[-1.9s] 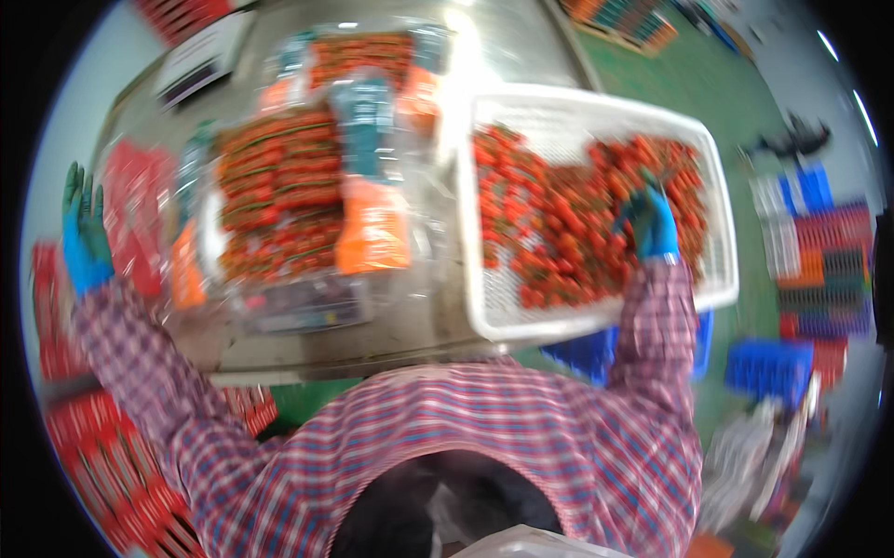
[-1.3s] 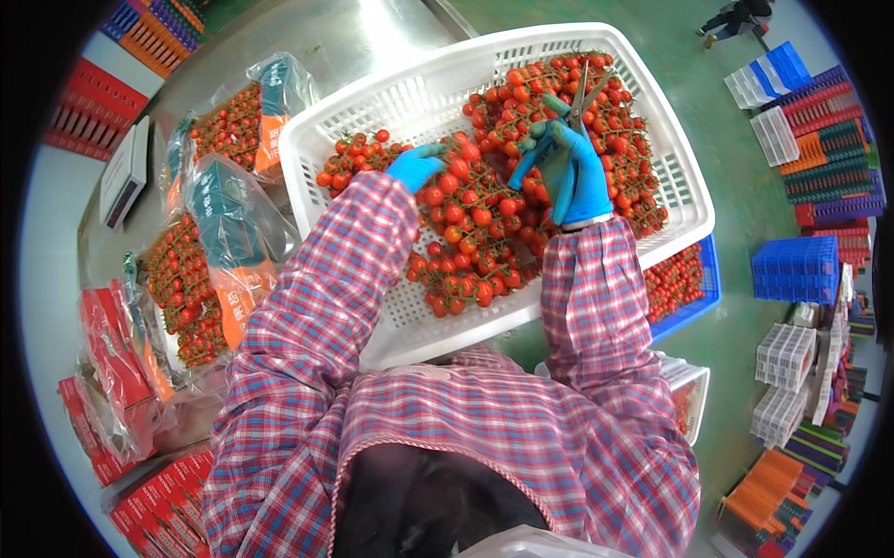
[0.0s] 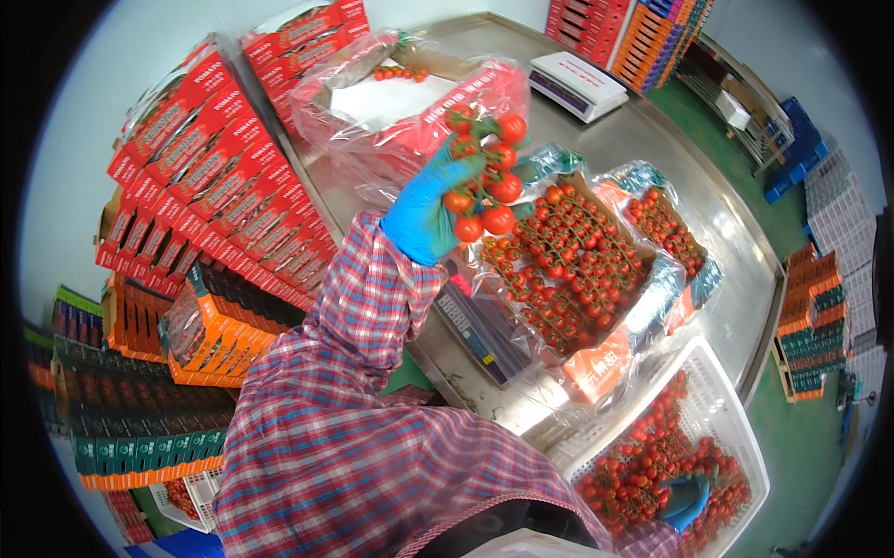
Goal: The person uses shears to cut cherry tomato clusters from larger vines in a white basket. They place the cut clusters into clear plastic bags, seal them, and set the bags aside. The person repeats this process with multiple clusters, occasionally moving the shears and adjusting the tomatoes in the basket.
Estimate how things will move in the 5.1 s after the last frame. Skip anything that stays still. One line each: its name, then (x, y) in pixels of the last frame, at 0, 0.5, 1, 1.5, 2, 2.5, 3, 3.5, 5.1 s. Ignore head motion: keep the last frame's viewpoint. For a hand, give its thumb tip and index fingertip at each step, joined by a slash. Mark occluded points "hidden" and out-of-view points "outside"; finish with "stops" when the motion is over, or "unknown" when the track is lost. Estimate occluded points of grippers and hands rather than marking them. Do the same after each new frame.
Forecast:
teal-handled shears: (694, 484) (678, 438) (691, 423) (679, 482) (703, 477) (672, 502) (703, 512) (708, 519) (677, 495)
cherry tomato cluster: (485, 174) (610, 304) (664, 414) (676, 462) (671, 334) (415, 84) hidden hidden hidden
cherry tomato cluster: hidden hidden hidden hidden hidden hidden hidden (684, 426) (645, 462)
left hand: (471, 155)/(490, 128) (610, 255)/(632, 242) (652, 424)/(683, 378) (658, 467)/(694, 432) (665, 317)/(684, 313) (411, 68)/(408, 63) (657, 431)/(667, 428) (691, 425)/(691, 429) (649, 466)/(683, 431)
right hand: (704, 480)/(713, 464) (658, 451)/(678, 425) (659, 433)/(672, 417) (667, 483)/(672, 486) (694, 473)/(709, 452) (690, 505)/(700, 488) (701, 504)/(708, 496) (706, 514)/(713, 498) (667, 502)/(667, 489)

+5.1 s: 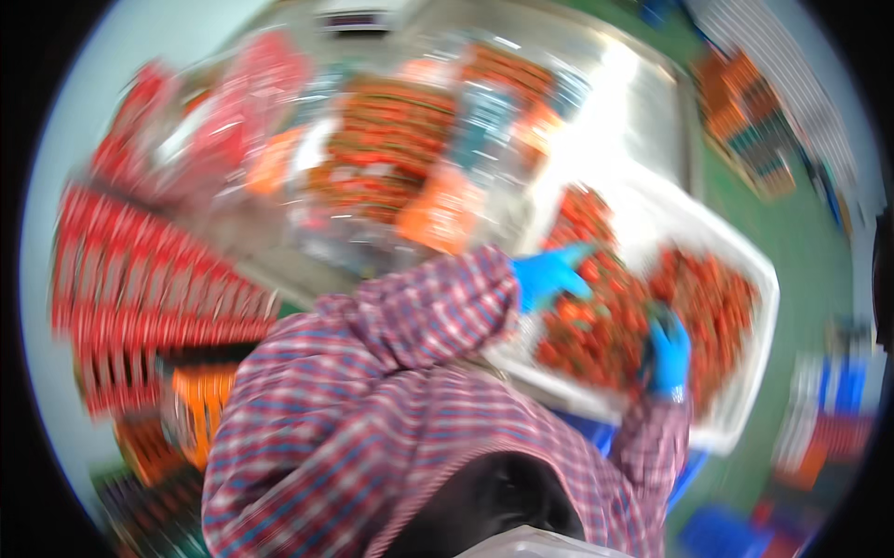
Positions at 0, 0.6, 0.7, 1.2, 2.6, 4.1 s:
teal-handled shears: (659, 317) (660, 320) (679, 320) (709, 320) (676, 316) (708, 320)
cherry tomato cluster: (580, 290) (202, 104) hidden hidden hidden hidden
cherry tomato cluster: hidden hidden hidden (619, 284) (385, 56) hidden
left hand: (583, 291)/(609, 237) (190, 85)/(192, 80) (221, 58)/(228, 45) (613, 276)/(627, 269) (369, 69)/(385, 48) (616, 256)/(624, 259)
right hand: (651, 328)/(644, 314) (681, 310)/(677, 287) (694, 313)/(691, 294) (712, 314)/(708, 297) (682, 309)/(677, 292) (711, 318)/(705, 297)

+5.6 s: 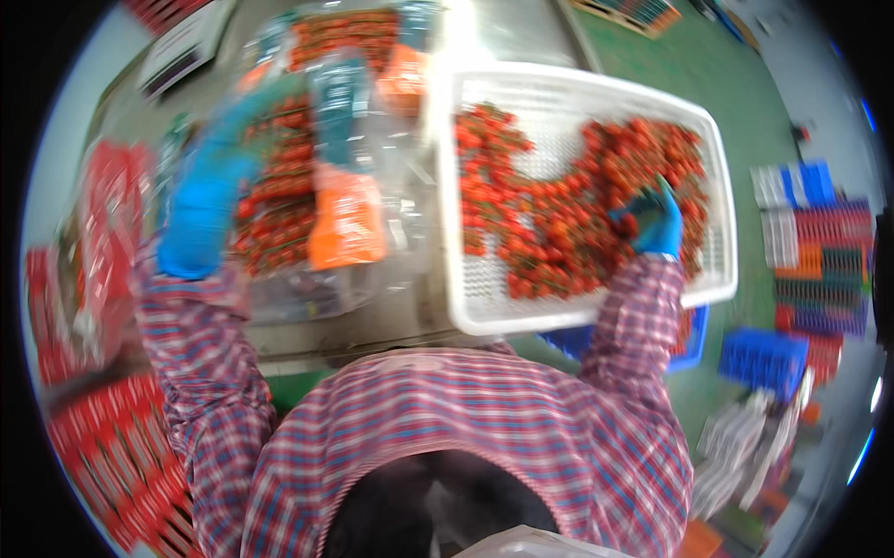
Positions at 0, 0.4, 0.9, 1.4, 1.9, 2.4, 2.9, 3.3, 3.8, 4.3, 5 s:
teal-handled shears: (651, 199) (660, 191) (656, 189) (574, 205) (522, 193) (593, 200) (615, 198) (668, 199) (666, 187) (623, 202) (610, 232)
cherry tomato cluster: hidden (564, 184) (585, 155) (531, 147) (463, 150) (490, 151) (89, 259) hidden hidden hidden hidden
cherry tomato cluster: hidden hidden hidden hidden hidden hidden hidden hidden (554, 195) (560, 192) (539, 237)
left hand: (251, 171)/(263, 114) (557, 192)/(551, 168) (586, 147)/(598, 140) (520, 179)/(508, 98) (449, 188)/(445, 111) (481, 178)/(467, 94) (78, 263)/(75, 260) (467, 207)/(484, 178) (538, 196)/(543, 177) (561, 156)/(580, 153) (558, 213)/(571, 201)
right hand: (665, 188)/(655, 177) (660, 184)/(653, 170) (652, 180)/(641, 163) (564, 231)/(565, 201) (515, 227)/(513, 195) (587, 205)/(581, 187) (620, 187)/(617, 171) (669, 189)/(669, 175) (654, 180)/(652, 165) (605, 215)/(603, 196) (609, 239)/(604, 228)

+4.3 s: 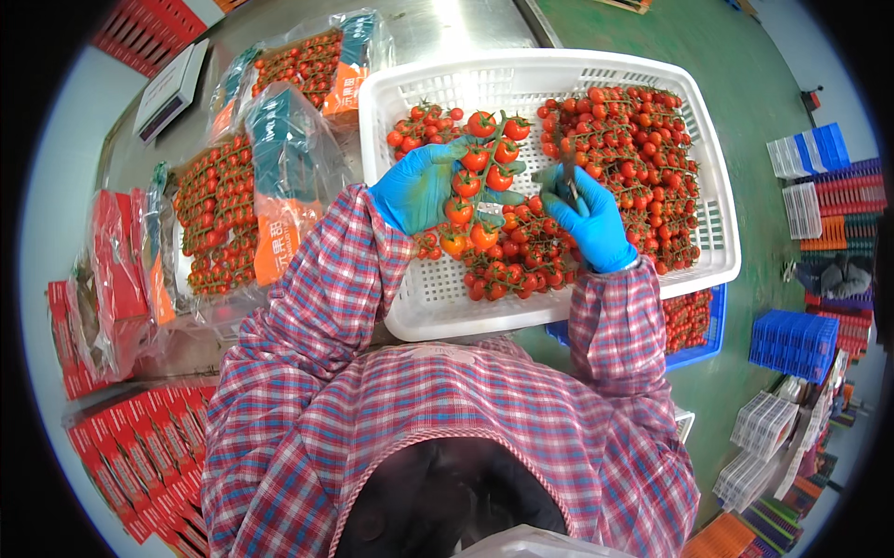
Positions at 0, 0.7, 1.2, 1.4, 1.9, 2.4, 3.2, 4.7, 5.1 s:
teal-handled shears: (570, 181) (567, 219) (580, 185) (591, 185) (639, 175) (637, 174) (605, 182) (612, 191) (628, 187)
cherry tomato cluster: (482, 181) (478, 233) (89, 296) (103, 320) hidden hidden hidden hidden hidden
cherry tomato cluster: hidden hidden hidden hidden (510, 219) (520, 179) (76, 301) hidden hidden
cherry tomato cluster: hidden hidden hidden hidden hidden hidden hidden (441, 205) (87, 296)
left hand: (468, 143)/(506, 135) (488, 204)/(513, 190) (79, 310)/(79, 293) (87, 338)/(90, 335) (443, 210)/(464, 176) (518, 174)/(530, 171) (75, 301)/(70, 293) (420, 203)/(449, 169) (92, 309)/(76, 284)
right hand: (548, 199)/(545, 178) (568, 226)/(562, 213) (578, 188)/(573, 171) (591, 185)/(588, 169) (625, 174)/(625, 159) (612, 174)/(613, 156) (603, 180)/(603, 160) (607, 194)/(609, 172) (628, 176)/(632, 161)

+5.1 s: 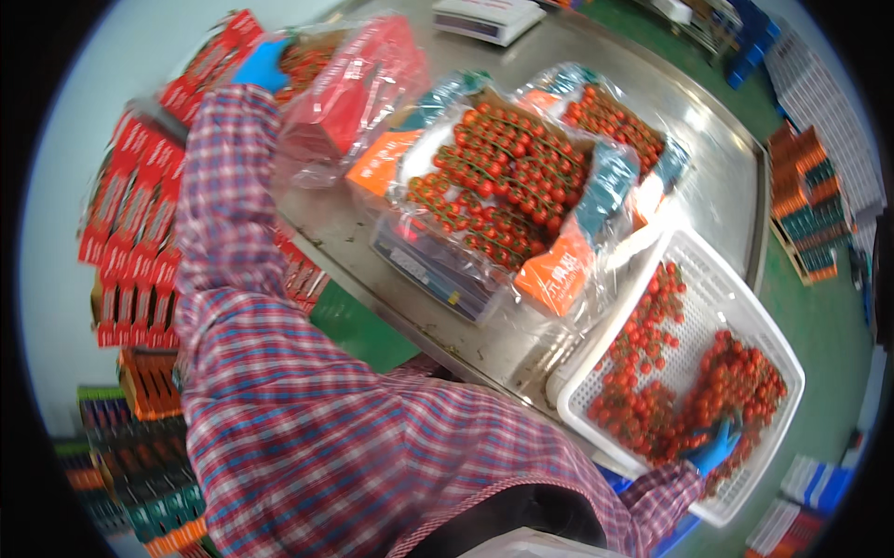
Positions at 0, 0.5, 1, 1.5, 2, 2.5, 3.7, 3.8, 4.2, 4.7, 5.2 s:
teal-handled shears: (724, 425) (728, 430) (730, 430) (681, 381) (687, 336) stops
cherry tomato cluster: hidden (655, 397) (661, 389) (657, 339) (374, 223) (380, 239) hidden hidden (302, 71) hidden hidden
small cherry tomato cluster: hidden hidden hidden hidden (645, 391) (687, 384) (696, 320) stops
left hand: (287, 78)/(298, 43) (521, 198)/(547, 174) (655, 383)/(668, 377) (671, 303)/(679, 327) (358, 207)/(406, 184) (360, 228)/(408, 197) (309, 91)/(320, 75) (317, 88)/(328, 74) (306, 107)/(316, 94) (338, 89)/(348, 77) (328, 67)/(339, 53)
right hand: (728, 419)/(736, 411) (727, 420)/(736, 413) (724, 416)/(734, 409) (673, 390)/(678, 381) (656, 399)/(660, 389) (726, 385)/(700, 361) (661, 445)/(671, 426) (668, 442)/(677, 424) (618, 429)/(622, 404) (638, 428)/(645, 407) (698, 400)/(690, 382)

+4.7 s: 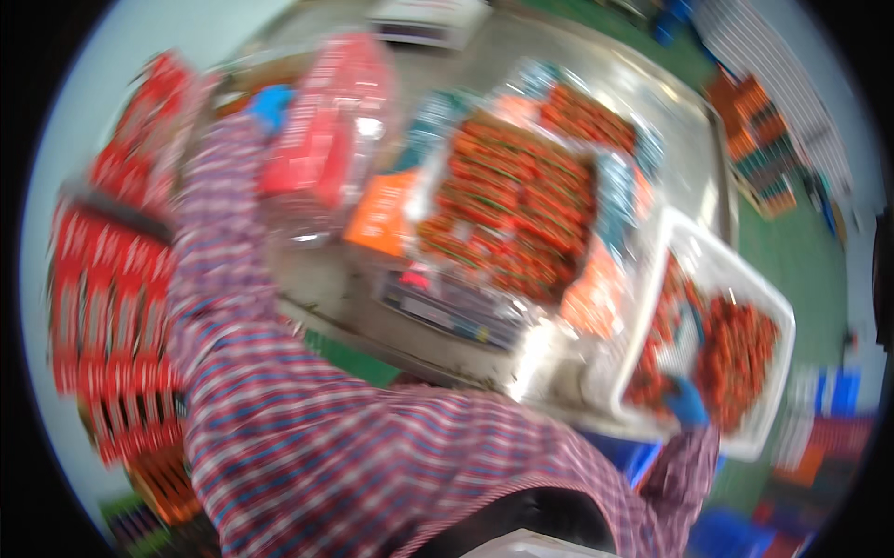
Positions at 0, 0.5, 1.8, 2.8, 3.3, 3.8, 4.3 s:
small cherry tomato cluster: hidden (705, 371) (729, 407) (706, 355) (679, 367) (699, 371) (658, 328)
cherry tomato cluster: hidden hidden (681, 355) (656, 345) (680, 326) (678, 345) (238, 124)
left hand: (290, 127)/(297, 112) (277, 104)/(285, 85) (690, 346)/(692, 342) (660, 299)/(684, 321) (686, 309)/(692, 296) (685, 335)/(703, 319) (227, 147)/(234, 104)
right hand: (664, 398)/(665, 378) (714, 363)/(702, 348) (746, 403)/(736, 382) (726, 362)/(704, 336) (675, 379)/(687, 337) (686, 377)/(698, 358) (677, 336)/(662, 301)

